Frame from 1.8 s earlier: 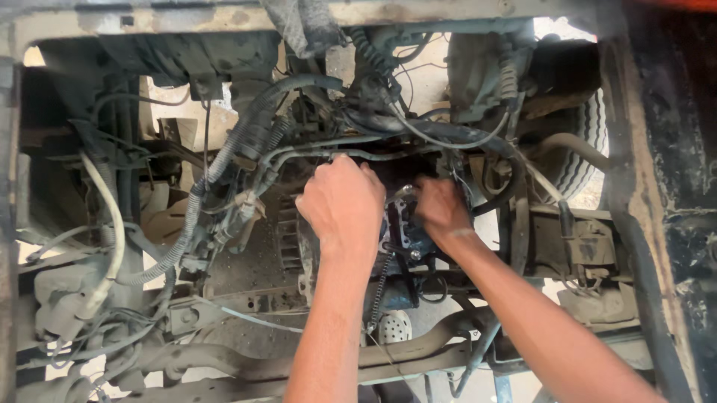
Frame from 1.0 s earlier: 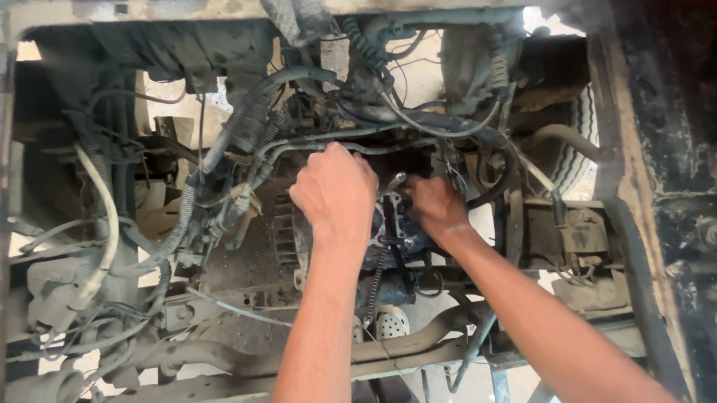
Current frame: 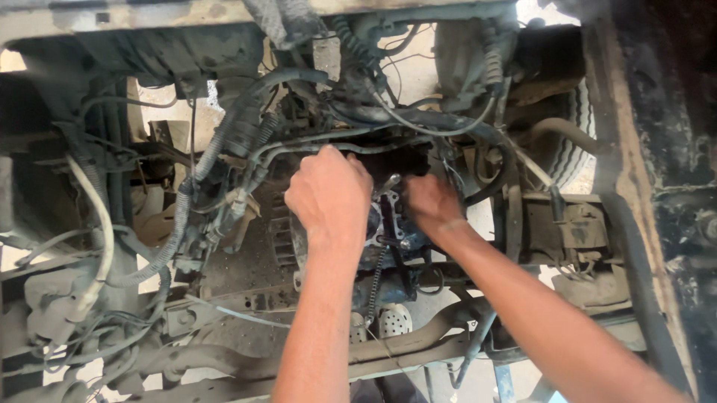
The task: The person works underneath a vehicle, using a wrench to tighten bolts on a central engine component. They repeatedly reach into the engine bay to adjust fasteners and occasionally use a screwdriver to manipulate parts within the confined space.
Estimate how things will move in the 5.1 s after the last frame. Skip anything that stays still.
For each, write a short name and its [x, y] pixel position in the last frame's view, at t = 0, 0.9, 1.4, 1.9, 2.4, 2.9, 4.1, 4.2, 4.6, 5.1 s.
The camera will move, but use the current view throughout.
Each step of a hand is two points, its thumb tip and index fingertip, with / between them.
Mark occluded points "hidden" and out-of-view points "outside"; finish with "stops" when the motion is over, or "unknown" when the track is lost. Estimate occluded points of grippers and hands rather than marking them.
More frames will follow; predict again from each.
grey cloth rag: [286, 19] [286, 19] [286, 19] [286, 19] [286, 19] [286, 19] [286, 19] [286, 19] [286, 19] outside
grey rectangular sharpening stone: hidden hidden hidden hidden hidden hidden [442, 199] [442, 202] [448, 202] [484, 158]
left hand: [351, 157]/[337, 172] [352, 158]/[338, 171] [343, 158]/[337, 173] [346, 157]/[337, 169] [345, 162]/[336, 173] [348, 160]/[335, 172] [298, 172]/[285, 156] [217, 140]/[209, 112] outside outside
right hand: [412, 196]/[411, 194] [420, 206]/[417, 207] [416, 217]/[413, 204] [417, 228]/[405, 215] [425, 234]/[405, 224] [412, 218]/[404, 193] [442, 215]/[437, 191] [444, 208]/[444, 184] [448, 195]/[447, 174] [490, 149]/[490, 148]

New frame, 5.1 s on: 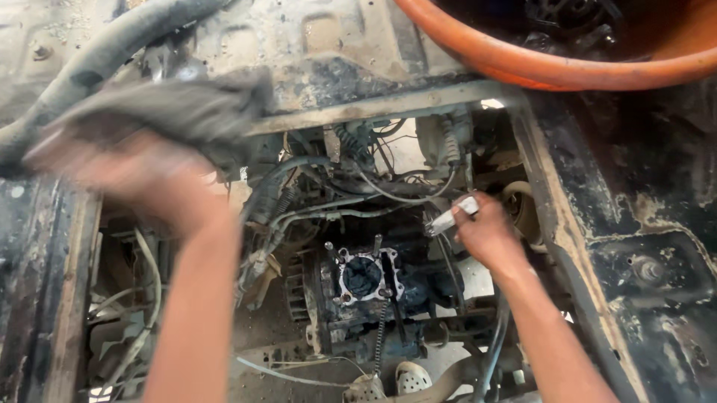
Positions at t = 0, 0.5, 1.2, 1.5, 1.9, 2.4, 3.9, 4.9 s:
grey cloth rag: [168, 110] [217, 351] [244, 317] [257, 315] outside outside hidden hidden
grey rectangular sharpening stone: [451, 216] [274, 318] [271, 310] [269, 306] [267, 300] [58, 256] hidden hidden
large dark green screwdriver: hidden hidden outside outside outside outside [464, 289] [416, 228]
left hand: [130, 107]/[137, 95] [175, 342]/[170, 331] [219, 305]/[230, 326] [215, 306]/[221, 315] outside outside [329, 241]/[321, 235] [343, 257]/[337, 226]
right hand: [454, 209]/[456, 208] [278, 309]/[277, 310] [246, 341]/[257, 354] [248, 340]/[262, 342] [286, 311]/[290, 322] [34, 271]/[62, 243] [459, 304]/[474, 279] [412, 222]/[417, 241]

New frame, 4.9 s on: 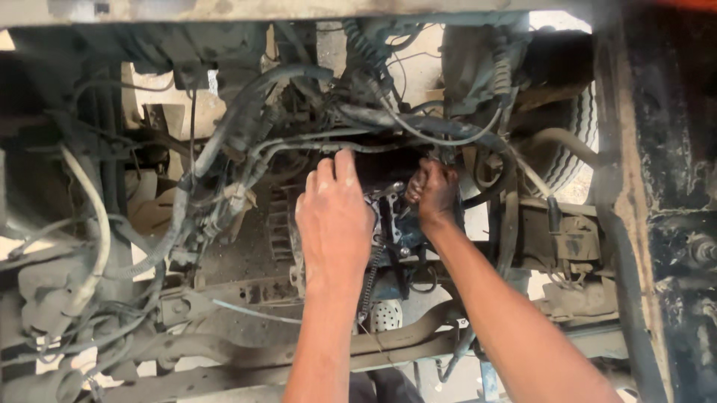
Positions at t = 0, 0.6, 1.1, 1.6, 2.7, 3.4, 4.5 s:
large dark green screwdriver: [429, 166] [420, 174] [410, 180] [417, 169] [412, 175] [415, 204] [420, 187]
left hand: [348, 196]/[344, 157] [344, 189]/[336, 149] [341, 190]/[331, 148] [342, 190]/[335, 148] [342, 189]/[336, 152] [337, 175]/[332, 148] [322, 166]/[304, 155]
right hand: [424, 158]/[428, 182] [431, 152]/[424, 182] [409, 165]/[411, 190] [425, 152]/[422, 176] [410, 164]/[409, 178] [412, 180]/[408, 198] [408, 175]/[417, 199]

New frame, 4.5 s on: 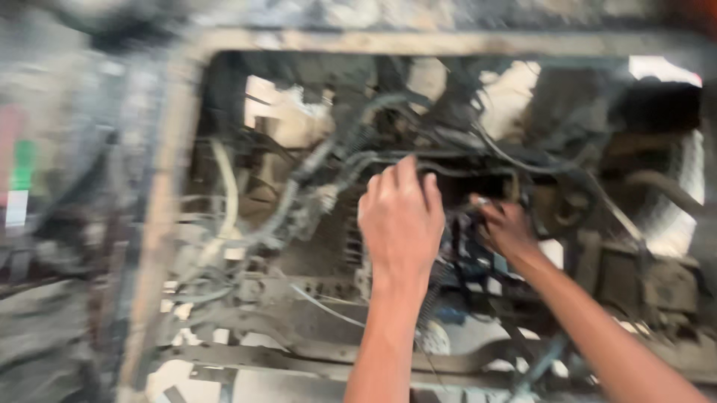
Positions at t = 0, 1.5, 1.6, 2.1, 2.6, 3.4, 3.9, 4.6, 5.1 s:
large dark green screwdriver: [488, 213] [547, 219] [546, 218] [551, 216] [575, 219] outside outside outside outside
small bright green screwdriver: [22, 166] [22, 166] outside [71, 132] [196, 152] outside outside [572, 252] hidden
left hand: [416, 173]/[403, 161] [45, 140]/[26, 138] [51, 138]/[29, 137] [123, 148]/[58, 142] [159, 172]/[110, 162] outside outside [538, 247]/[543, 236] [486, 174]/[481, 164]
right hand: [477, 200]/[483, 224] [516, 208]/[529, 216] [514, 208]/[528, 216] [520, 204]/[532, 210] [547, 197]/[557, 210] outside outside [564, 252]/[570, 247] [476, 275]/[472, 270]

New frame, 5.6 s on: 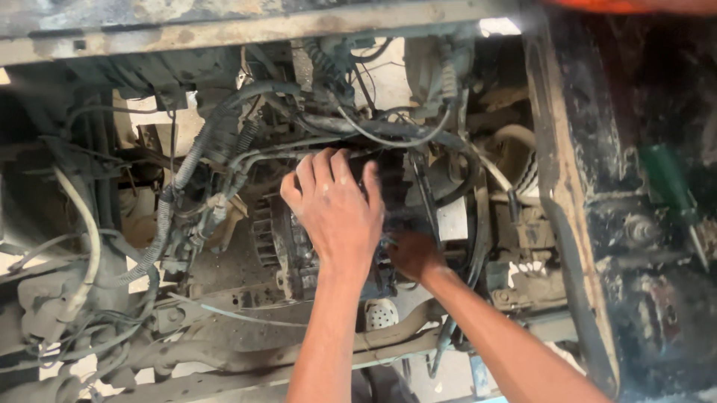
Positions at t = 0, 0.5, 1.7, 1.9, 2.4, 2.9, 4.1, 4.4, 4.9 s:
left hand: [366, 164]/[342, 153] [332, 205]/[306, 185] [311, 192]/[306, 181] stops
right hand: [389, 246]/[389, 236] [393, 245]/[391, 245] [390, 234]/[395, 245] [385, 228]/[390, 241] [385, 240]/[388, 246] [392, 225]/[393, 223] [401, 225]/[407, 227] [405, 228]/[405, 231] [399, 256]/[404, 255]

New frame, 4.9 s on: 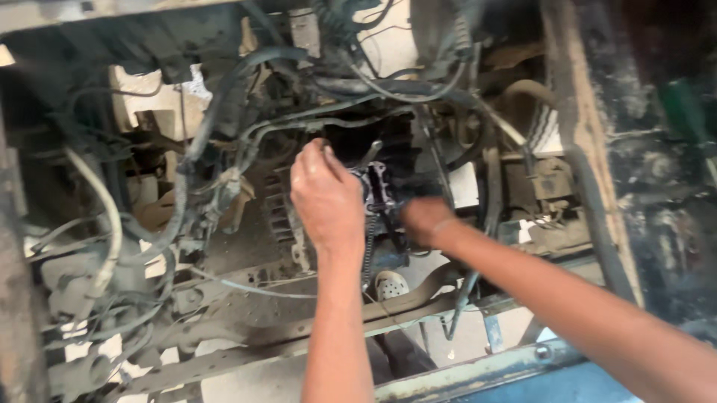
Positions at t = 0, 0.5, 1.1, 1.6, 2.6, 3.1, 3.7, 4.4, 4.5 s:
right hand: [411, 228]/[416, 228] [411, 217]/[406, 216] [409, 224]/[408, 227] [391, 219]/[394, 226] [405, 219]/[405, 223] [410, 219]/[413, 220] [400, 225]/[402, 222] [415, 223]/[409, 224] [412, 223]/[407, 223]

